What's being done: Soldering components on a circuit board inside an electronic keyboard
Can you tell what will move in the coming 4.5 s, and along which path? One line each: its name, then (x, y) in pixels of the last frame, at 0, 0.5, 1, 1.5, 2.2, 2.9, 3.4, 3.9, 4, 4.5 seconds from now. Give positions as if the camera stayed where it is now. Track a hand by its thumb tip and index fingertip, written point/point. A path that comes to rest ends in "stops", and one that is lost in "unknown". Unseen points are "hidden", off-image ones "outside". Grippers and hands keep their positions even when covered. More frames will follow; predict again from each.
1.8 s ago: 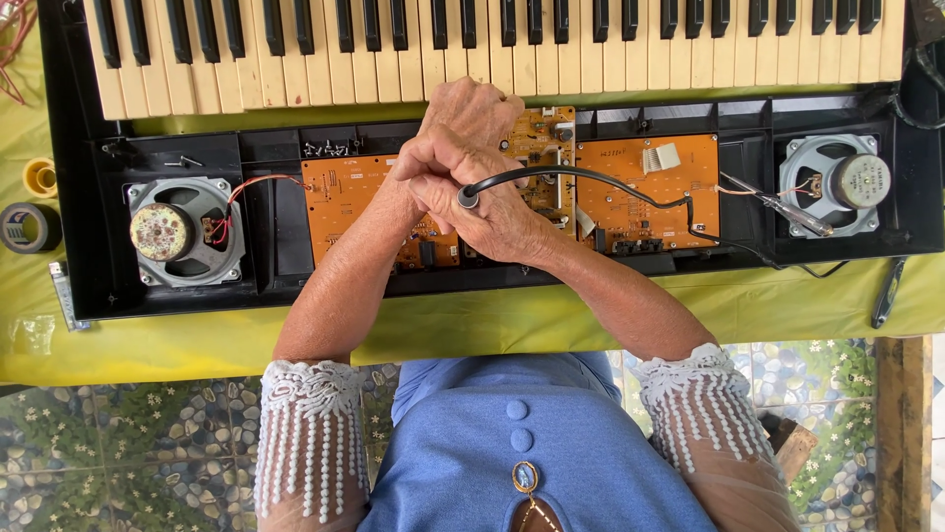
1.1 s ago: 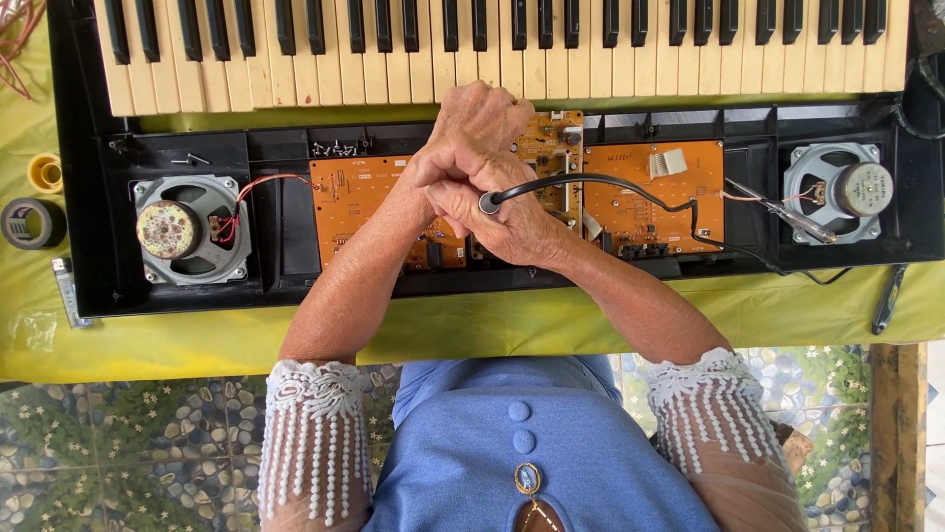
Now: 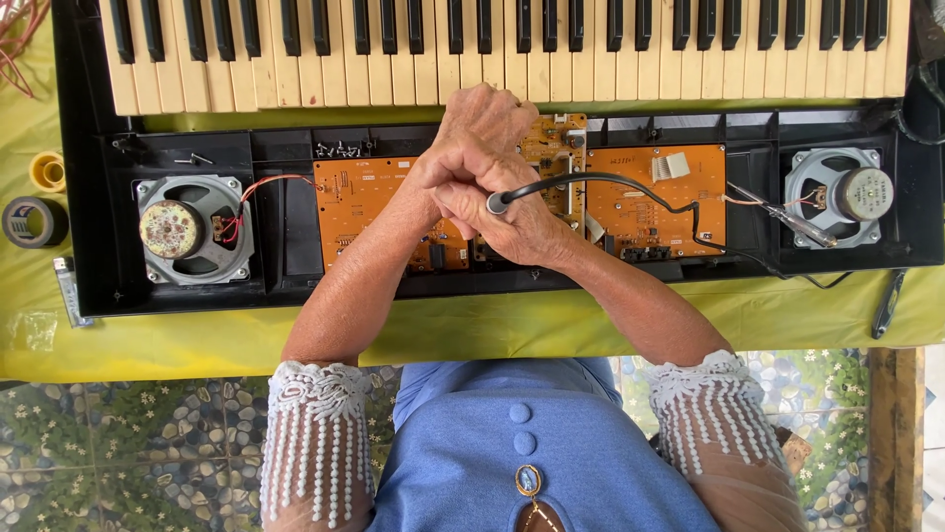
white and gray corded soldering iron: (495, 202) (491, 205) (498, 220) (487, 238) (511, 251) (501, 263) (488, 281) (701, 204) (700, 196) (677, 142)
left hand: (514, 122)/(502, 135) (513, 113)/(500, 137) (540, 178)/(508, 140) (544, 190)/(515, 133) (543, 189)/(507, 135) (544, 192)/(513, 133) (544, 191)/(510, 130) (546, 186)/(511, 133) (549, 168)/(509, 137) (505, 135)/(502, 136)
right hand: (439, 185)/(423, 184) (435, 188)/(422, 188) (433, 204)/(425, 206) (426, 224)/(421, 225) (446, 235)/(437, 235) (440, 251)/(432, 254) (428, 270)/(422, 277) (645, 154)/(642, 160) (645, 141)/(647, 148) (642, 87)/(638, 93)

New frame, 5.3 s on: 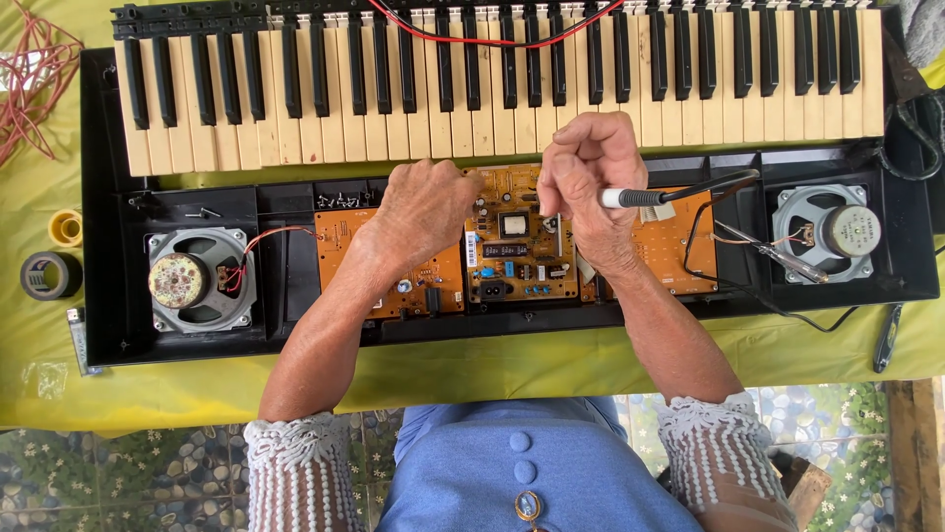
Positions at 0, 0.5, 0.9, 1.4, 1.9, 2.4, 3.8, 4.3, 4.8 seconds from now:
white and gray corded soldering iron: (607, 197) (610, 200) (615, 200) (589, 192) (616, 171) (566, 147) (531, 147) (536, 151) (530, 159)
left hand: (465, 211)/(468, 188) (465, 217)/(459, 214) (468, 216)/(461, 212) (469, 213)/(461, 212) (485, 178)/(485, 177) (437, 165)/(459, 143) (446, 142)/(449, 156) stops
right hand: (555, 153)/(563, 143) (577, 143)/(558, 141) (580, 147)/(572, 158) (526, 193)/(547, 167) (565, 182)/(560, 160) (513, 155)/(520, 142) (488, 148)/(494, 142) (491, 155)/(496, 145) (487, 156)/(493, 151)

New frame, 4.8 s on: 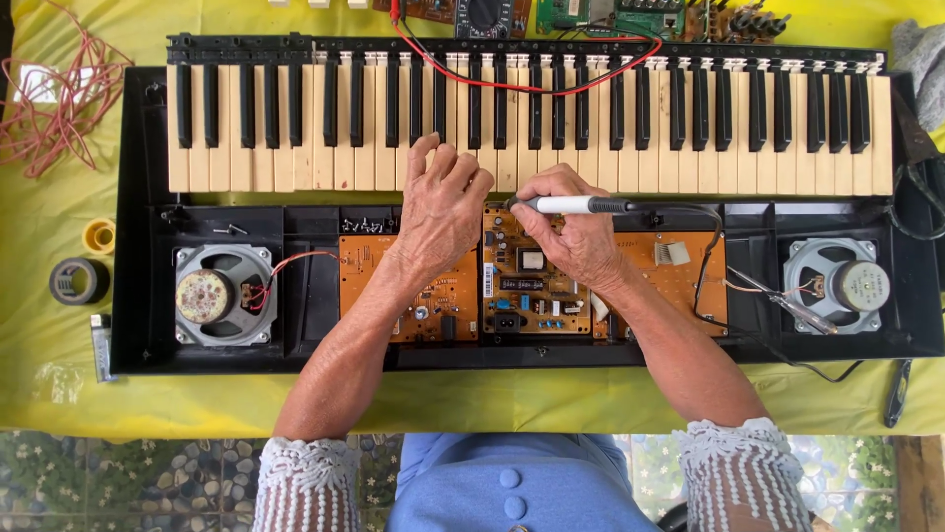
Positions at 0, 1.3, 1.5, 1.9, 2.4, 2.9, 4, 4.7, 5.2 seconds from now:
white and gray corded soldering iron: (555, 204) (623, 184) (611, 186) (618, 186) (859, 210) (854, 285) (683, 255) (702, 244) (699, 232)
left hand: (469, 186)/(480, 194) (505, 209)/(504, 221) (516, 222)/(510, 224) (544, 232)/(529, 227) (547, 232)/(538, 227) (542, 232)/(542, 213) (544, 242)/(536, 234) (540, 237)/(532, 238) (539, 236)/(532, 238)
right hand: (514, 199)/(520, 194) (586, 174)/(587, 178) (566, 175)/(574, 179) (577, 178)/(582, 181) (809, 200)/(787, 178) (802, 251)/(806, 252) (634, 238)/(640, 237) (664, 222)/(666, 225) (658, 216)/(660, 217)

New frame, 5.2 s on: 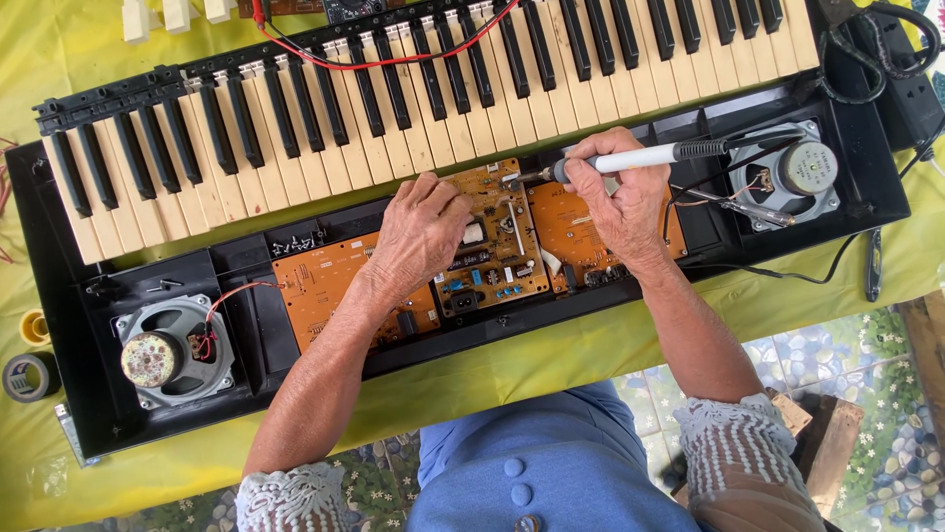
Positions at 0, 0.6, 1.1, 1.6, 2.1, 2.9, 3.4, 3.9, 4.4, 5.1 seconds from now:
white and gray corded soldering iron: (617, 161) (620, 160) (622, 160) (616, 168) (614, 178) (626, 175) (625, 174) (622, 180) (621, 179) (623, 189)
left hand: (468, 208)/(463, 211) (469, 210)/(467, 208) (466, 209)/(467, 208) (467, 207)/(465, 210) (469, 207)/(467, 210) (465, 207)/(465, 212) (464, 207)/(464, 212) (465, 207)/(463, 214) (465, 207)/(465, 212) (479, 226)/(467, 206)
right hand: (572, 156)/(576, 157) (577, 154)/(580, 157) (576, 154)/(579, 156) (571, 159)/(575, 163) (567, 166)/(573, 169) (580, 165)/(585, 172) (579, 163)/(586, 170) (576, 172)/(586, 175) (577, 169)/(584, 174) (580, 174)/(582, 182)

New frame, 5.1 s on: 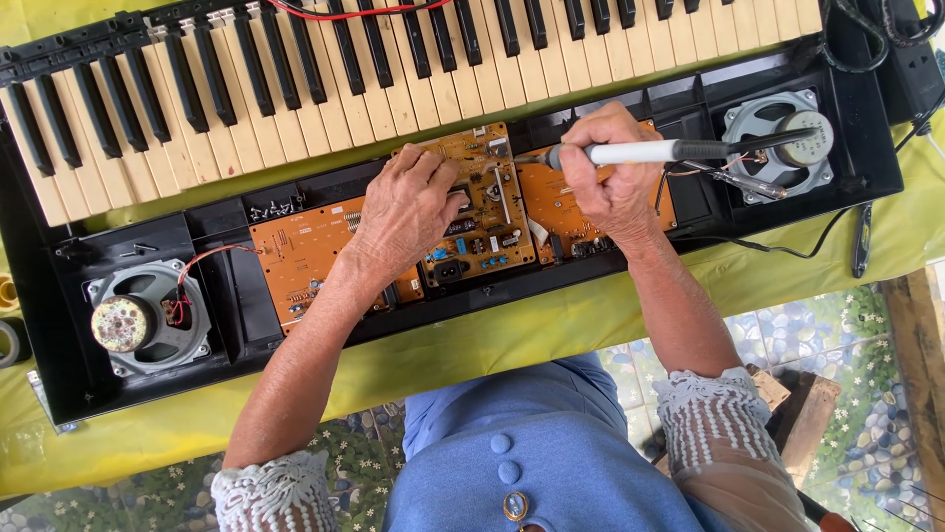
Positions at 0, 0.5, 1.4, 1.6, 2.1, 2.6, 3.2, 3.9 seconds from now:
white and gray corded soldering iron: (613, 154) (602, 153) (577, 182) (585, 179) (589, 179) (584, 185) (582, 188) (609, 191)
right hand: (569, 137)/(570, 147) (550, 150)/(557, 161) (534, 174)/(545, 180) (542, 173)/(551, 177) (541, 177)/(550, 182) (536, 180)/(545, 185) (535, 184)/(545, 193) (560, 182)/(567, 186)

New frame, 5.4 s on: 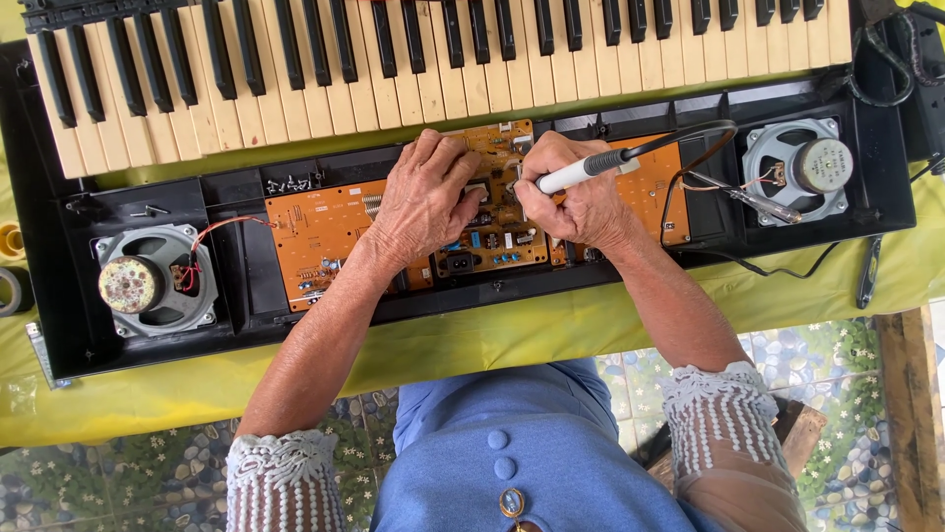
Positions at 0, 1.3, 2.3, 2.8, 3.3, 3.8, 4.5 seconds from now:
white and gray corded soldering iron: (561, 179) (571, 182) (563, 197) (562, 195) (463, 207) stops
left hand: (484, 185)/(475, 163) (483, 185)/(473, 164) (450, 199)/(441, 173) (366, 340)/(365, 324) (398, 338)/(381, 305) (405, 350)/(403, 323) (400, 350)/(398, 324)
right hand: (513, 178)/(526, 185) (518, 181)/(531, 191) (516, 190)/(526, 193) (516, 201)/(513, 206) (417, 221)/(428, 223) (411, 207)/(415, 205) (412, 212)/(418, 213)

